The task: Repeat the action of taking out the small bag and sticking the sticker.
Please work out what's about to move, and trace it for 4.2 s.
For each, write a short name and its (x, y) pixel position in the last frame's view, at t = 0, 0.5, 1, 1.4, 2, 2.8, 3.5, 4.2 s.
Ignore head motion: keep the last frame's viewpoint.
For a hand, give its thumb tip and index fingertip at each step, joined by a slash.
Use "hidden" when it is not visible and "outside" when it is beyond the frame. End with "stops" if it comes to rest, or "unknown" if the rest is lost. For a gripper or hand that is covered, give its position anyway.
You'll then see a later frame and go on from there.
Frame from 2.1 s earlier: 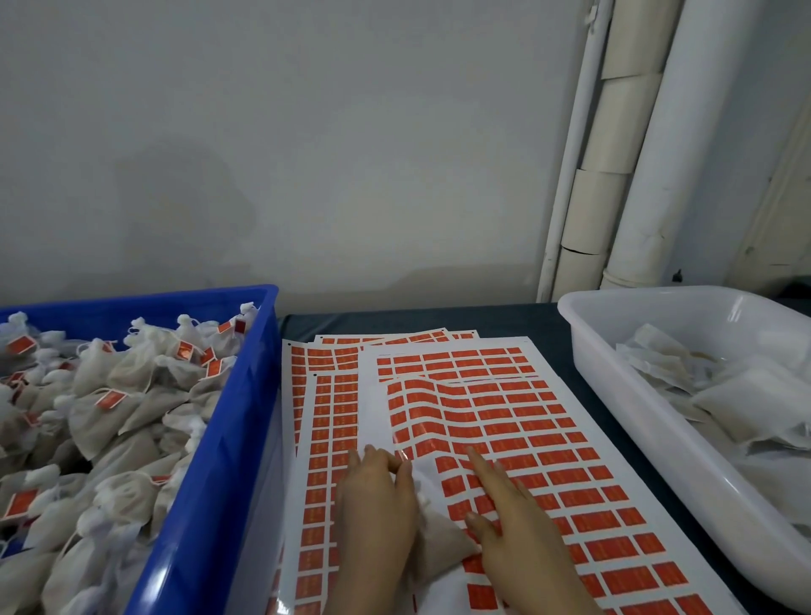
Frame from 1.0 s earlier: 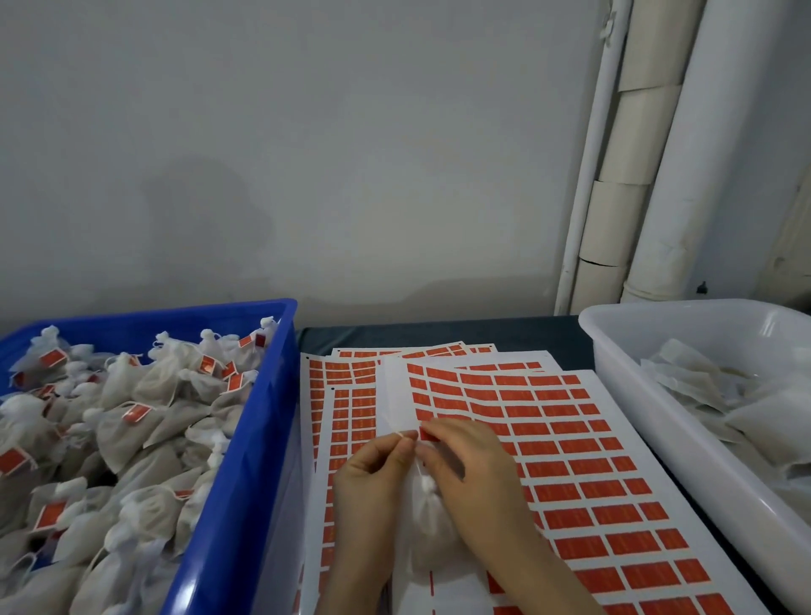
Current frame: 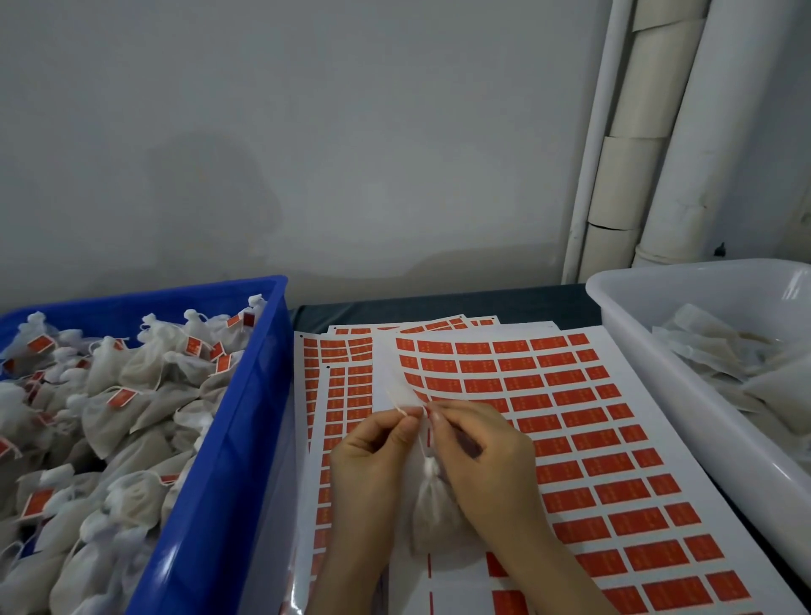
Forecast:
small white drawstring bag: (436, 512) (440, 512) (429, 523) (433, 529) (442, 539) (442, 541) (442, 544) (435, 540)
red label sticker: (430, 411) (454, 404) (492, 392) (489, 379) (466, 382) (437, 421) stops
sheet of red stickers: (537, 457) (537, 464) (530, 481) stops
left hand: (411, 417)/(415, 410) (407, 409)/(410, 409) (401, 418)/(391, 412) (425, 413)/(436, 414) (450, 426)/(467, 427) (433, 417)/(443, 410) (435, 423)/(456, 417) (444, 427)/(453, 424)
right hand: (428, 419)/(425, 401) (463, 395)/(459, 397) (509, 385)/(489, 396) (482, 394)/(476, 392) (450, 404)/(452, 413) (440, 416)/(447, 388) (441, 420)/(449, 387) (446, 413)/(447, 413)

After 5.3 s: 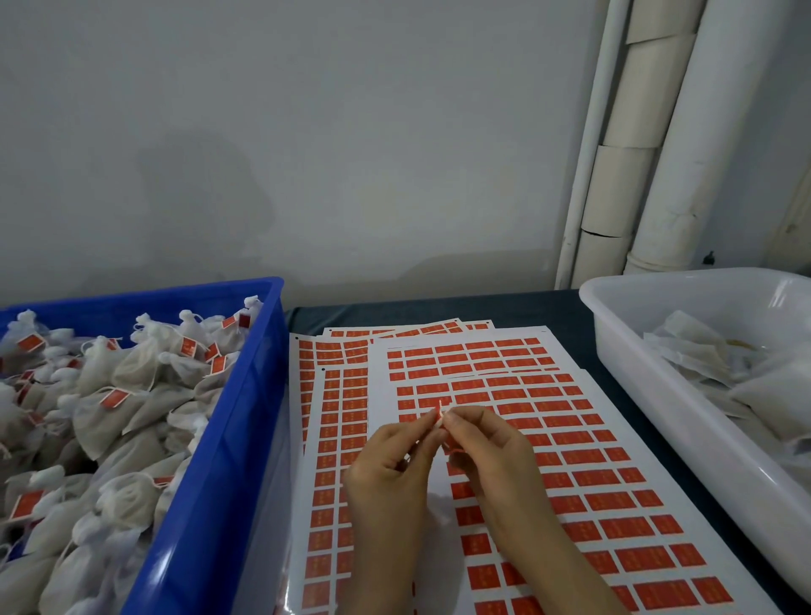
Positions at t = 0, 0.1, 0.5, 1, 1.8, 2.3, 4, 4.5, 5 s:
small white drawstring bag: (428, 526) (427, 526) (425, 532) (427, 530) (428, 532) (430, 533) (362, 440) (229, 460) (116, 478)
red label sticker: (440, 415) (436, 415) (434, 419) (434, 416) (437, 419) (429, 426) hidden hidden (112, 457)
left hand: (438, 435)/(431, 405) (429, 431)/(425, 404) (424, 415)/(426, 410) (422, 415)/(433, 415) (427, 417)/(433, 412) (417, 415)/(420, 416) unknown
right hand: (444, 414)/(437, 418) (437, 419)/(437, 411) (437, 417)/(455, 384) (441, 415)/(464, 385) (443, 415)/(443, 412) (434, 421)/(437, 420) (382, 409)/(378, 395) unknown

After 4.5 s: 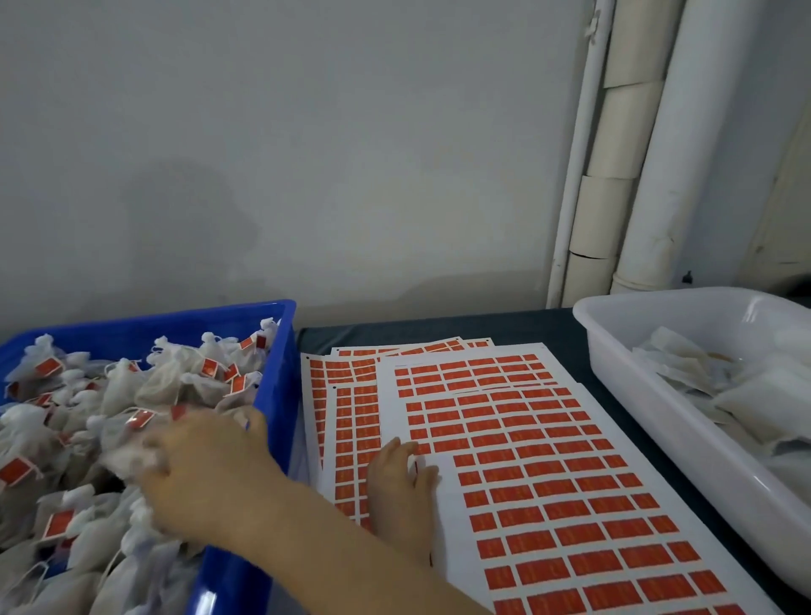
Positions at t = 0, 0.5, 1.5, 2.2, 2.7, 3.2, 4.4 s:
small white drawstring bag: (271, 469) (160, 491) stops
small white drawstring bag: hidden outside outside (770, 374) (490, 467) (477, 456) (473, 463)

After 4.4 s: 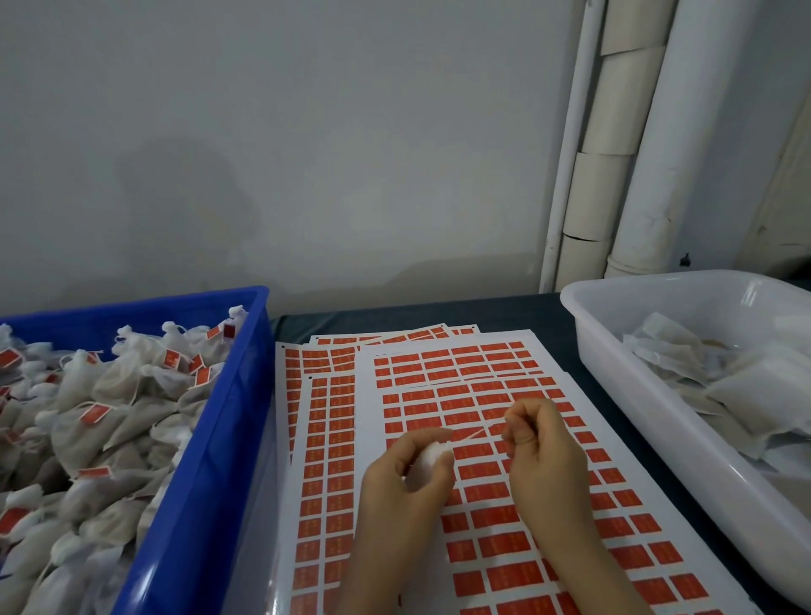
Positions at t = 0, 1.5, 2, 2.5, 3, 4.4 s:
small white drawstring bag: (430, 467) (412, 450) (399, 451) (424, 463) (414, 453) (450, 486)
left hand: (452, 446)/(450, 437) (426, 444)/(437, 450) (419, 443)/(416, 433) (424, 451)/(412, 429) (403, 443)/(400, 446) (453, 458)/(462, 454)
right hand: (505, 411)/(500, 414) (439, 453)/(440, 463) (423, 473)/(433, 478) (424, 481)/(428, 489) (422, 482)/(432, 468) (455, 442)/(457, 440)

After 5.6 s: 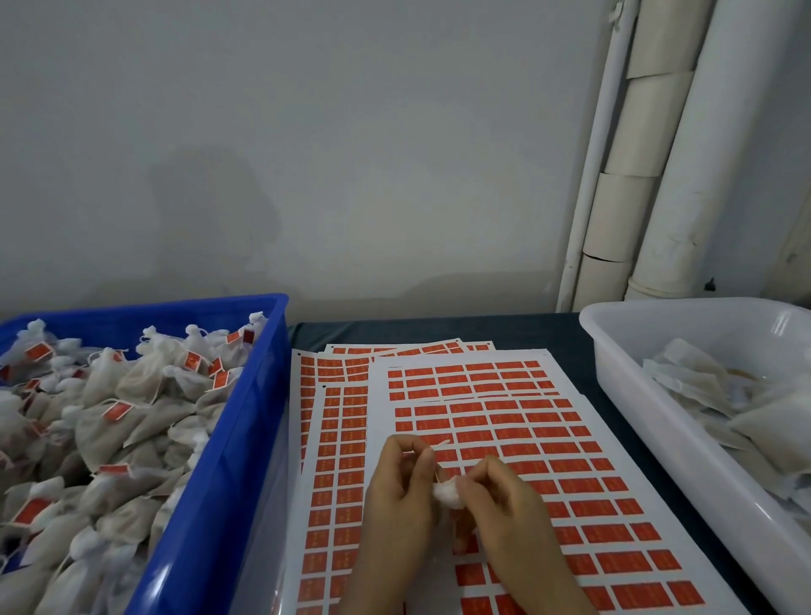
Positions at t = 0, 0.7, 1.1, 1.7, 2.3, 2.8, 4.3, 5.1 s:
sheet of red stickers: (516, 500) (516, 500) (516, 500) (516, 500) (516, 500) (515, 506) (519, 488) (511, 473)
small white drawstring bag: (452, 511) (463, 539) (471, 522) (473, 539) (462, 570) (441, 546) (419, 510) (404, 512)
red label sticker: hidden hidden hidden hidden (421, 454) (421, 454) (421, 454) (399, 430)
left hand: (430, 446)/(435, 447) (466, 454)/(477, 463) (498, 494)/(470, 448) (506, 510)/(493, 486) (446, 475)/(449, 478) (409, 469)/(399, 464) (383, 430)/(385, 431) (392, 432)/(392, 433)
right hand: (451, 473)/(454, 487) (483, 446)/(473, 459) (510, 444)/(502, 455) (533, 421)/(518, 440) (463, 441)/(449, 428) (437, 479)/(465, 426) (436, 442)/(441, 408) (398, 447)/(401, 424)

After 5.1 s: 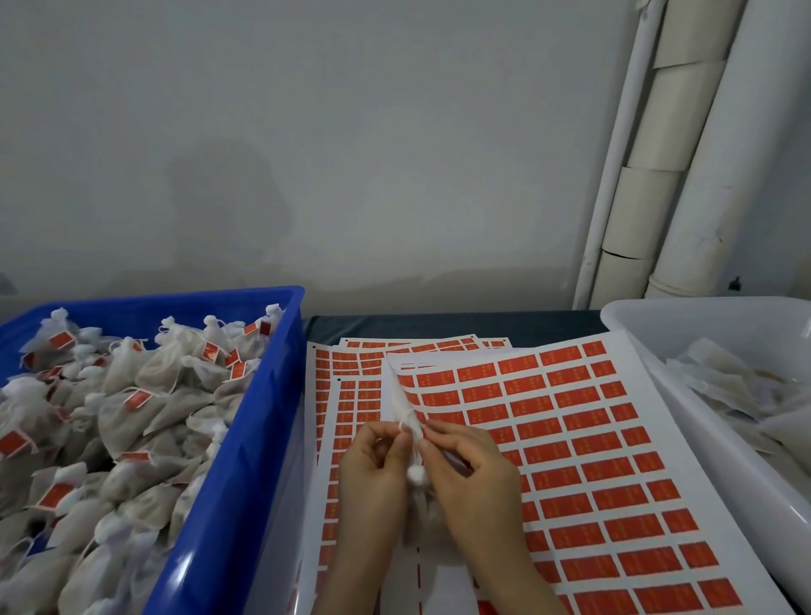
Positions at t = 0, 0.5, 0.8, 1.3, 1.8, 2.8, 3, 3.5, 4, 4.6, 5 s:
sheet of red stickers: (539, 472) (543, 484) (534, 504) stops
small white drawstring bag: (421, 507) (431, 504) (435, 518) (446, 528) (451, 548) (466, 578) stops
red label sticker: (424, 425) (448, 426) (490, 420) (494, 404) (461, 415) (479, 405) (498, 415) (462, 437) (474, 409) (468, 442) (449, 447)
left hand: (409, 427)/(409, 428) (404, 422)/(406, 425) (404, 428)/(398, 426) (426, 431)/(433, 435) (456, 448)/(465, 444) (459, 444)/(484, 457) (458, 440)/(473, 449) (446, 431)/(467, 439) (443, 429)/(462, 437) stops
right hand: (416, 442)/(419, 419) (455, 421)/(452, 426) (504, 412)/(494, 422) (484, 423)/(474, 422) (448, 435)/(443, 434) (470, 416)/(465, 414) (505, 412)/(498, 400) (469, 434)/(454, 405) (487, 420)/(472, 402) (480, 429)/(467, 411) (454, 435)/(456, 430)

